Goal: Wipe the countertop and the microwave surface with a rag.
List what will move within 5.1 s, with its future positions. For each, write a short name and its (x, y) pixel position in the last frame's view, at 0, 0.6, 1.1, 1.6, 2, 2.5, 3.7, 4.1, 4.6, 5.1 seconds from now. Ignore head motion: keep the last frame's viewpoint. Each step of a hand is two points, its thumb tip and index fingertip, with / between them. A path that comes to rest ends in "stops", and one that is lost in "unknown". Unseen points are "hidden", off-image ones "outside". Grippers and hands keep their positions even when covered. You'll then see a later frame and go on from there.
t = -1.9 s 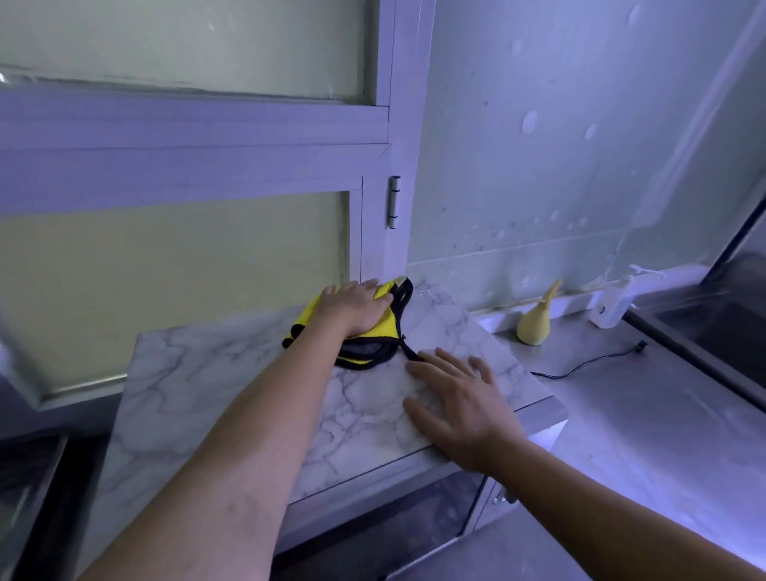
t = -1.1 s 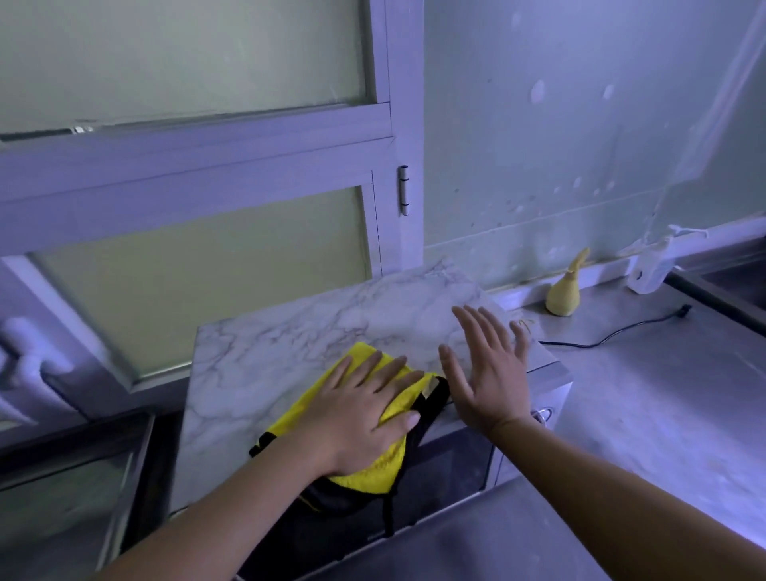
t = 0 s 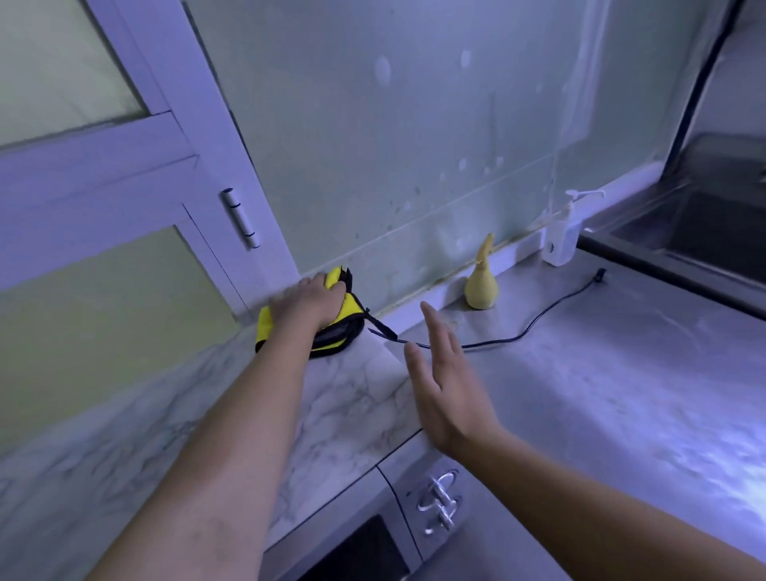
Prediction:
yellow rag with black trim: (314, 317) (367, 415) (387, 466) outside outside hidden outside outside outside outside
left hand: (336, 282)/(322, 275) (421, 373)/(404, 342) (444, 460)/(431, 389) outside outside unknown
right hand: (409, 341)/(422, 299) (430, 348)/(426, 330) (537, 551)/(530, 516) outside outside unknown

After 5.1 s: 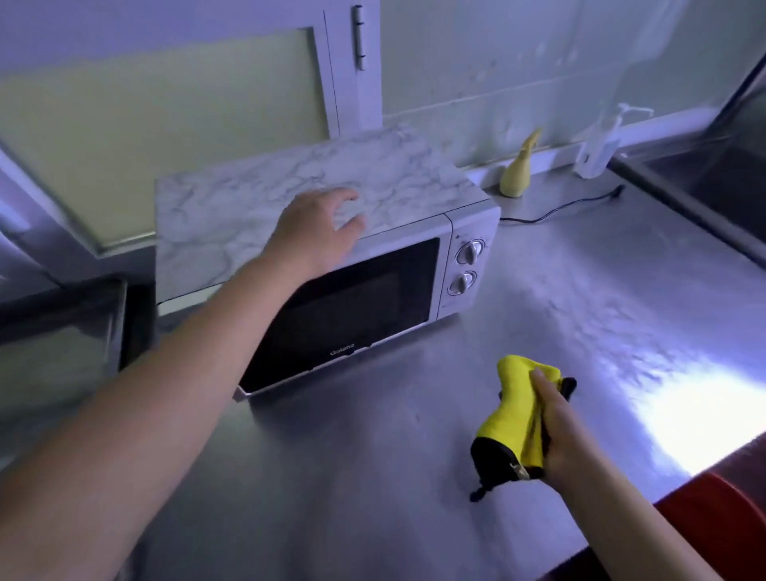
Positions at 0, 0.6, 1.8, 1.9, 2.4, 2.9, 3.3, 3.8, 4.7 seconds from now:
yellow rag with black trim: (517, 422) (490, 238) (463, 204) (467, 210) (507, 267) (537, 239) (552, 446) (544, 293) (462, 523)
silver microwave with marble-patterned top: (329, 249) (329, 249) (319, 294) (321, 294) (347, 311) (367, 326) (366, 314) stops
left hand: (362, 214)/(358, 197) (229, 226)/(195, 215) (258, 313)/(193, 317) (255, 314)/(191, 316) (228, 328)/(195, 309) (330, 411)/(273, 367) (455, 300)/(451, 258) (488, 284)/(473, 247) (477, 270)/(465, 240)
right hand: (532, 371)/(512, 384) (504, 193)/(491, 202) (455, 172)/(464, 179) (459, 176)/(467, 184) (516, 231)/(531, 248) (554, 213)/(544, 224) (569, 417)/(571, 416) (542, 276)/(539, 288) (437, 557)/(459, 522)

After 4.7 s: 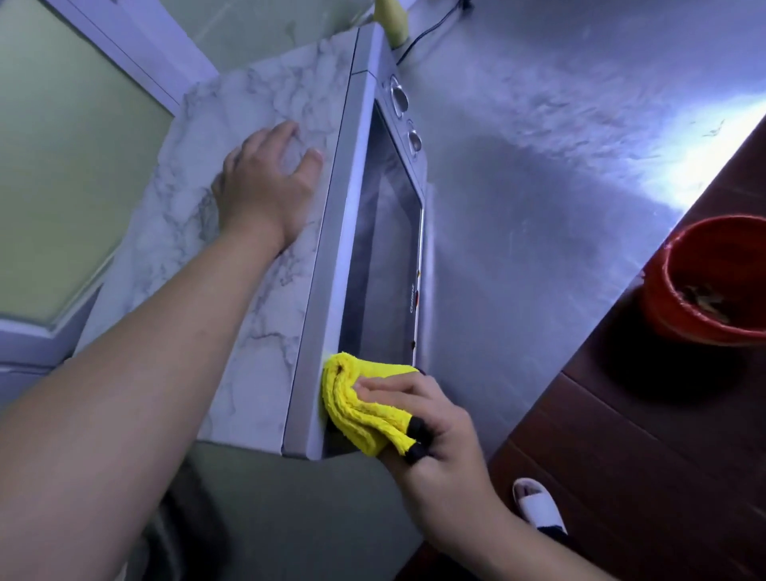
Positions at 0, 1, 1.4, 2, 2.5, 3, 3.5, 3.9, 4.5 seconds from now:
yellow rag with black trim: (369, 401) (423, 161) (398, 178) (395, 412) (477, 416) (520, 364) (450, 136) (411, 170) (409, 410)
left hand: (311, 149)/(293, 124) (331, 189)/(322, 156) stops
right hand: (366, 440)/(346, 405) (408, 135)/(411, 113) (408, 206)/(384, 162) (388, 404)/(367, 377) (489, 383)/(442, 389) (522, 373)/(489, 343) (436, 147)/(439, 128) (405, 195)/(396, 183) (406, 443)/(376, 395)

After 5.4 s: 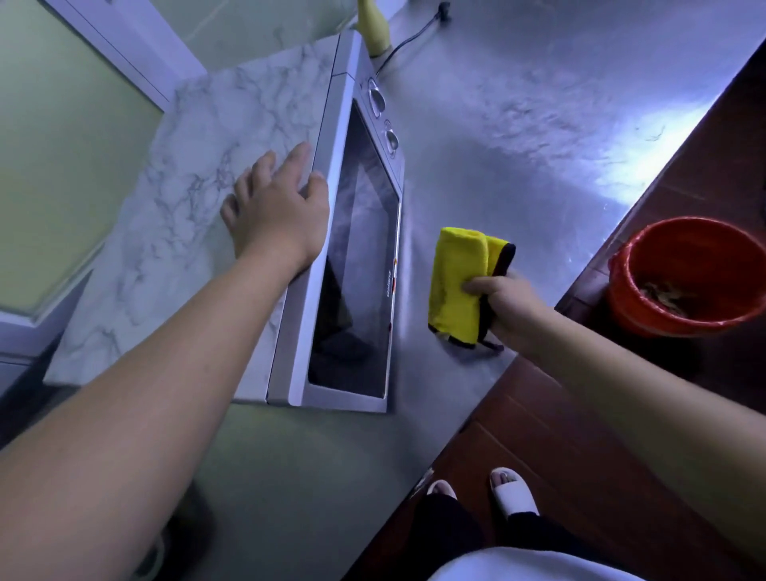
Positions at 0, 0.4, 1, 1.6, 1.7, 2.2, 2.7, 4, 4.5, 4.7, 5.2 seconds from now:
yellow rag with black trim: (467, 285) (400, 162) (403, 278) (405, 412) (411, 406) (466, 338) (391, 164) (355, 311) (500, 355) (520, 326) (516, 315)
right hand: (461, 292)/(456, 274) (402, 189)/(388, 166) (397, 298)/(385, 274) (408, 425)/(389, 400) (420, 410)/(394, 389) (467, 330)/(446, 323) (393, 203)/(385, 193) (369, 360)/(341, 289) (497, 339)/(474, 314) (538, 273)/(540, 243) (518, 377)/(512, 308)

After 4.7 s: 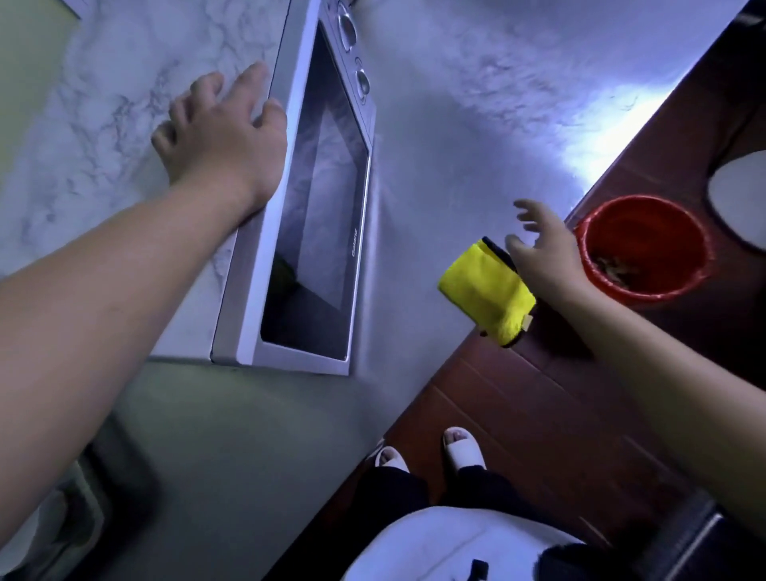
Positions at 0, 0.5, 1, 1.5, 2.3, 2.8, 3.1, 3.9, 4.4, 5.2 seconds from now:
yellow rag with black trim: (488, 291) (484, 280) (515, 243) (428, 105) (317, 360) (386, 99) (343, 128) (343, 54) (362, 203) (445, 357)
right hand: (510, 238)/(514, 207) (482, 342)/(480, 273) (534, 270)/(510, 230) (424, 74)/(415, 47) (320, 396)/(283, 341) (368, 65)/(358, 58) (320, 120)/(327, 101) (317, 72)/(333, 48) (338, 196)/(346, 188) (508, 306)/(433, 312)

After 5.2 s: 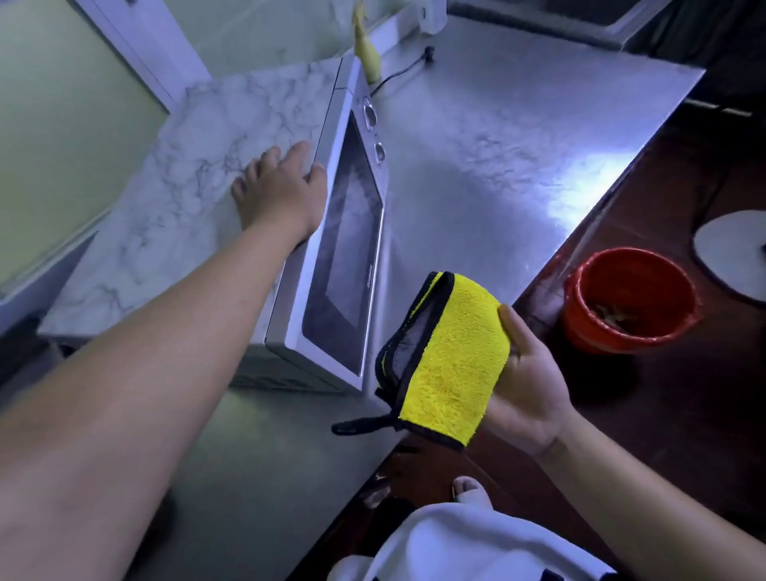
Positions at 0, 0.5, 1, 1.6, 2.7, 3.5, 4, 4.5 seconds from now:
yellow rag with black trim: (445, 357) (361, 250) (375, 393) (428, 288) (491, 243) (491, 243) (491, 243) (471, 250)
silver microwave with marble-patterned top: (245, 222) (245, 222) (245, 222) (245, 222) (264, 221) (265, 215) (304, 254) (319, 245)
left hand: (312, 167)/(304, 147) (312, 167)/(307, 149) (310, 171)/(305, 156) (331, 183)/(306, 152) (337, 285)/(267, 241) (116, 290)/(116, 320) (202, 375)/(154, 400) (267, 331)/(215, 324)
right hand: (494, 312)/(435, 317) (350, 230)/(357, 217) (385, 344)/(366, 363) (453, 241)/(436, 252) (342, 66)/(354, 76) (390, 128)/(413, 139) (416, 109)/(419, 124) (487, 268)/(473, 246)

